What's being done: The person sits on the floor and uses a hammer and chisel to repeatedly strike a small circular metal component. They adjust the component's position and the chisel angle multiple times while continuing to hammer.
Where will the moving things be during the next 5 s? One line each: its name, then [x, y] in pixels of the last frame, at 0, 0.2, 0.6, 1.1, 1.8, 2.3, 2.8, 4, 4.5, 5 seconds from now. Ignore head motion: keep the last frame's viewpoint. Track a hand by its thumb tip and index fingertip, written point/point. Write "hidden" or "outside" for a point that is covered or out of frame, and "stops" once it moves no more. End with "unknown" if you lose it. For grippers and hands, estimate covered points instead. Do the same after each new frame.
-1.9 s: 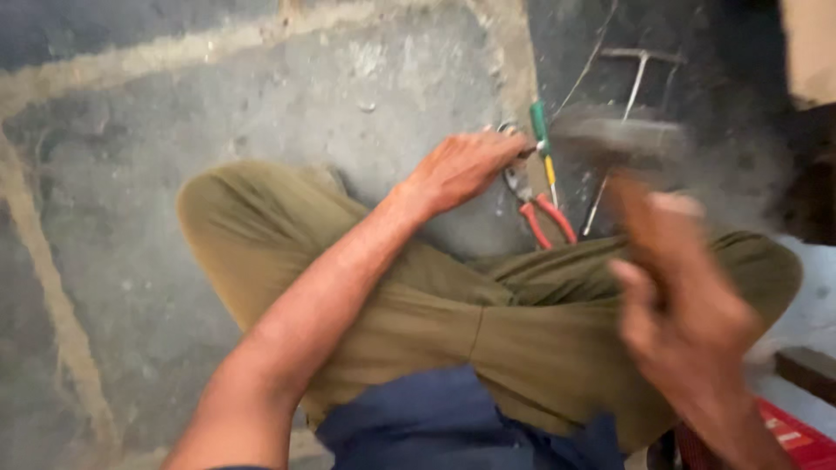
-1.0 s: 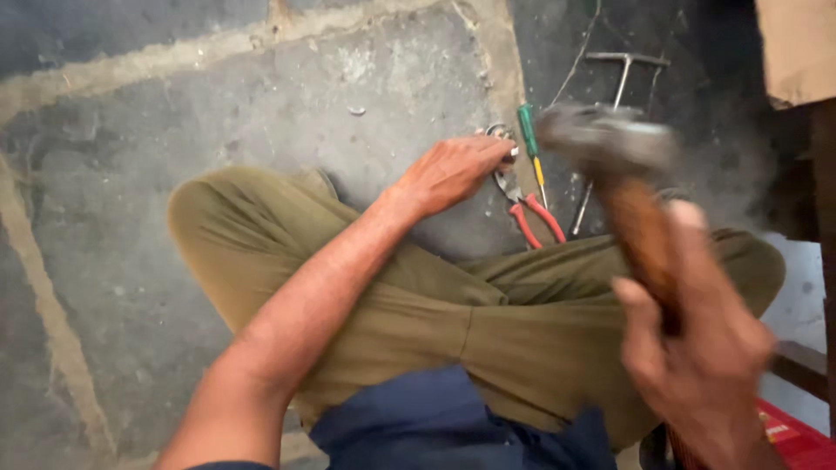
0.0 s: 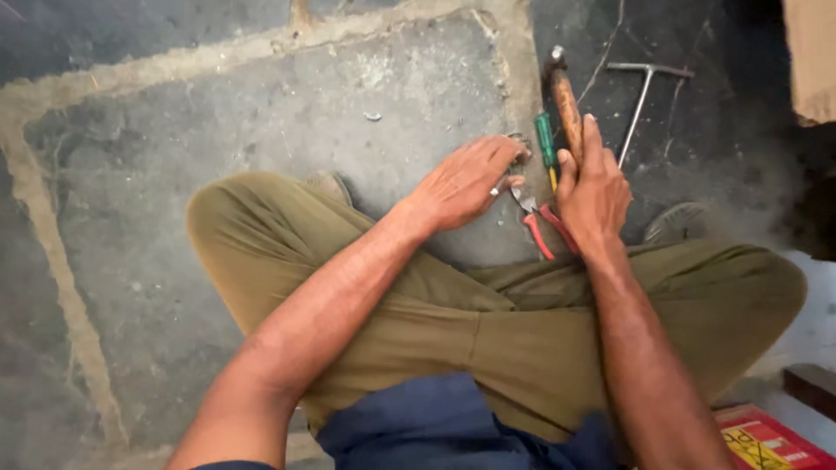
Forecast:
ball-peen hammer with wooden handle: [570, 117] [550, 126] [539, 144] [539, 144] [539, 144] [539, 144] [539, 144] [539, 144] [536, 139] [545, 133]
thin steel chisel: [500, 187] [504, 201] [522, 193] [559, 183] [591, 184] [593, 182] [566, 193] [505, 148] [495, 161] [513, 166]
round silver metal component: [512, 187] [514, 189] [504, 169] [499, 176] [495, 173] [491, 170] [483, 193] stops
left hand: [520, 182]/[524, 153] [511, 185]/[517, 152] [495, 200]/[490, 156] [481, 203]/[502, 157] [478, 177]/[507, 154] [475, 184]/[498, 152] [481, 228]/[478, 165] [504, 169]/[505, 156] [497, 175]/[502, 164] [495, 179]/[509, 172]
right hand: [566, 154]/[594, 115] [528, 204]/[555, 158] [527, 191]/[523, 175] [588, 163]/[562, 168] [624, 164]/[600, 164] [592, 175]/[603, 156] [564, 185]/[582, 160] [597, 147]/[600, 125] [548, 162]/[564, 152] [551, 165]/[571, 145]

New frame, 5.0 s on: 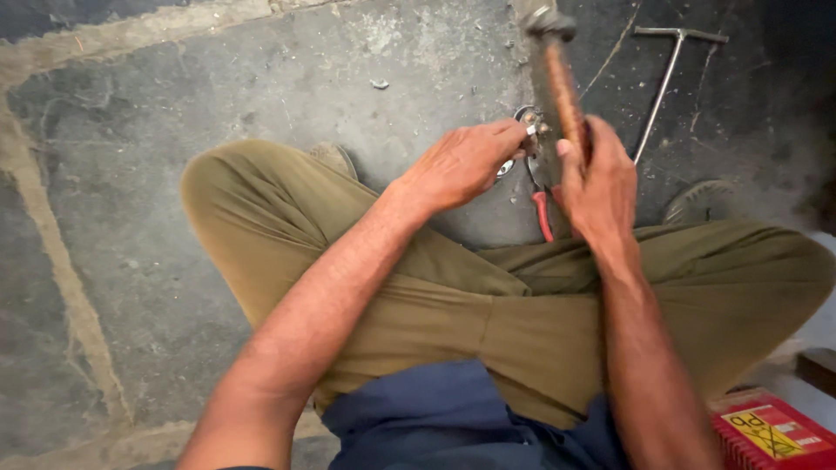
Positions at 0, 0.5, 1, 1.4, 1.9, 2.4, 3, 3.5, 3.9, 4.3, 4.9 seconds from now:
ball-peen hammer with wooden handle: [564, 102] [632, 195] [665, 205] [663, 198] [630, 196] [675, 213] [652, 205] [660, 206] [646, 210] [632, 208] [596, 191]
thin steel chisel: [525, 140] [538, 141] [541, 139] [540, 136] [540, 139] [536, 142] [518, 103] [504, 112] [505, 121] [510, 127] [511, 129]
left hand: [506, 153]/[521, 146] [513, 150]/[538, 142] [508, 152]/[533, 144] [519, 150]/[545, 142] [509, 152]/[537, 141] [506, 154]/[532, 147] [514, 120]/[519, 110] [508, 128]/[509, 117] [509, 135]/[501, 123] [508, 140]/[500, 134] [491, 144]/[504, 133]
right hand: [565, 138]/[587, 117] [637, 273]/[678, 201] [652, 296]/[707, 210] [662, 278]/[719, 200] [634, 270]/[674, 189] [658, 289]/[717, 209] [645, 279]/[674, 213] [649, 280]/[676, 218] [639, 287]/[665, 223] [631, 283]/[661, 216] [608, 262]/[637, 195]

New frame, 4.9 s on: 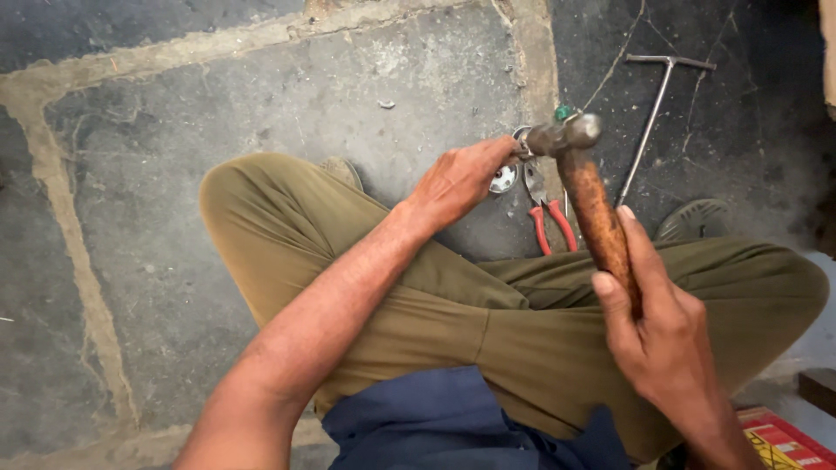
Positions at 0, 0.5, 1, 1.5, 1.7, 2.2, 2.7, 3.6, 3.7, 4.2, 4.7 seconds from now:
ball-peen hammer with wooden handle: [593, 209] [563, 223] [679, 225] [667, 222] [657, 226] [621, 224] [690, 253] [687, 215] [658, 221] [709, 254] [679, 278]
thin steel chisel: [513, 149] [515, 148] [516, 148] [516, 157] [514, 162] [534, 160] [538, 163] [533, 150] [535, 152] [526, 183] [522, 183]
left hand: [495, 163]/[507, 153] [493, 161]/[507, 152] [517, 164]/[524, 156] [523, 173]/[527, 163] [522, 177]/[530, 167] [515, 176]/[530, 161] [515, 175]/[538, 162] [522, 171]/[529, 158] [529, 174]/[524, 167] [505, 192]/[518, 183] [506, 194]/[524, 183]
right hand: [605, 278]/[633, 213] [585, 292]/[601, 224] [670, 292]/[689, 234] [655, 291]/[676, 232] [650, 298]/[683, 234] [634, 292]/[664, 220] [677, 297]/[738, 210] [680, 296]/[717, 228] [662, 296]/[696, 228] [691, 295]/[757, 212] [680, 336]/[716, 269]

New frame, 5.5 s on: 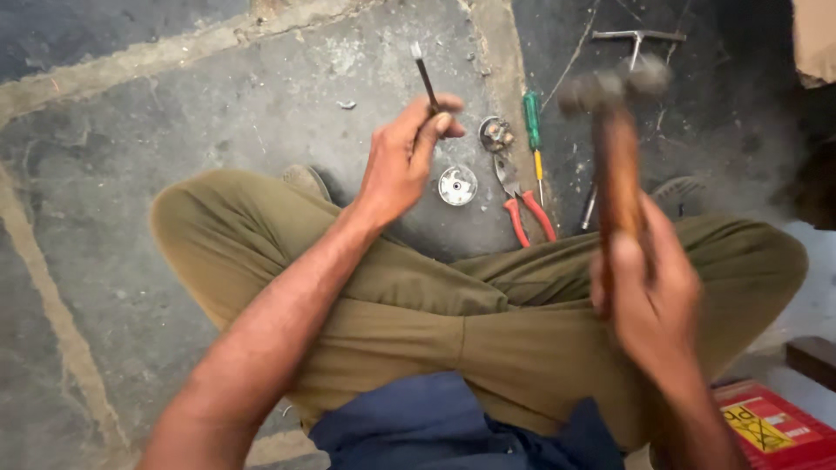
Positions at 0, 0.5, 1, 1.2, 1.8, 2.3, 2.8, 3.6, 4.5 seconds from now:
ball-peen hammer with wooden handle: [619, 176] [564, 116] [540, 119] stops
thin steel chisel: [431, 94] [548, 163] [530, 193] [531, 191] [520, 190] [521, 195] [518, 202] [580, 159] [555, 144]
round silver metal component: [457, 185] [457, 185] [457, 185] [460, 194] [475, 193] [476, 193] [475, 187] [486, 180] hidden
left hand: [442, 125]/[454, 114] [515, 164]/[515, 153] [475, 230]/[509, 140] [485, 226]/[517, 166] [484, 212]/[520, 172] [492, 190]/[506, 175] [480, 189]/[501, 159] [500, 212]/[502, 157] [505, 148]/[531, 129]
right hand: [621, 239]/[627, 191] [566, 155]/[603, 107] [545, 200]/[542, 185] [547, 204]/[539, 187] [550, 195]/[550, 194] [551, 211]/[542, 196] [532, 218]/[535, 221] [579, 170]/[582, 166] [539, 165]/[562, 147]

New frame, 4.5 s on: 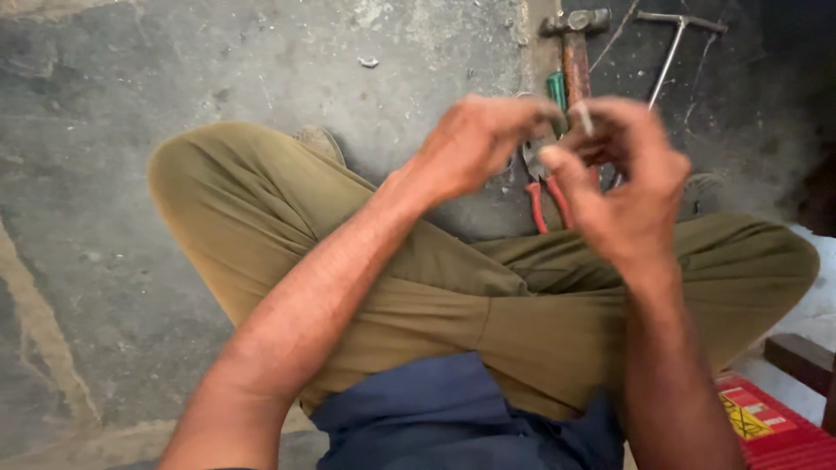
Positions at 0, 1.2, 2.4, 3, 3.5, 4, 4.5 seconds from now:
ball-peen hammer with wooden handle: [577, 85] [719, 139] [655, 215] [652, 220] [646, 221] [630, 213] [611, 219]
thin steel chisel: [581, 125] [528, 125] [510, 115] [518, 124] [522, 125] [536, 148] [527, 146]
left hand: [525, 124]/[555, 107] [527, 148]/[516, 122] [519, 134]/[509, 120] [521, 142]/[525, 114] [523, 142]/[519, 130] [504, 154]/[527, 145] [501, 154]/[523, 144]
right hand: [565, 146]/[591, 129] [686, 166]/[689, 157] [641, 264]/[698, 198] [639, 268]/[693, 204] [636, 270]/[687, 203] [622, 261]/[668, 194] [616, 267]/[651, 202]

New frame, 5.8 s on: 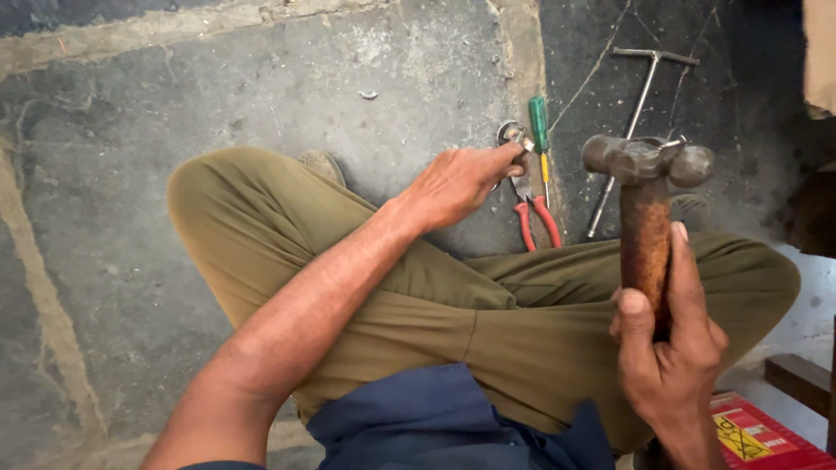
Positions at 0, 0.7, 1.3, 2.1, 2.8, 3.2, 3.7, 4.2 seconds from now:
ball-peen hammer with wooden handle: [645, 242] [604, 237] [629, 239] [633, 240] [632, 249] [630, 249] [606, 247] [796, 340]
thin steel chisel: [517, 155] [529, 169] [522, 169] [513, 159] [523, 166] [525, 166] stops
right hand: [631, 291]/[678, 230] [600, 275]/[638, 213] [622, 281]/[665, 224] [622, 289]/[666, 229] [626, 297]/[671, 238] [623, 296]/[668, 236] [604, 293]/[640, 233] [642, 303]/[688, 241]

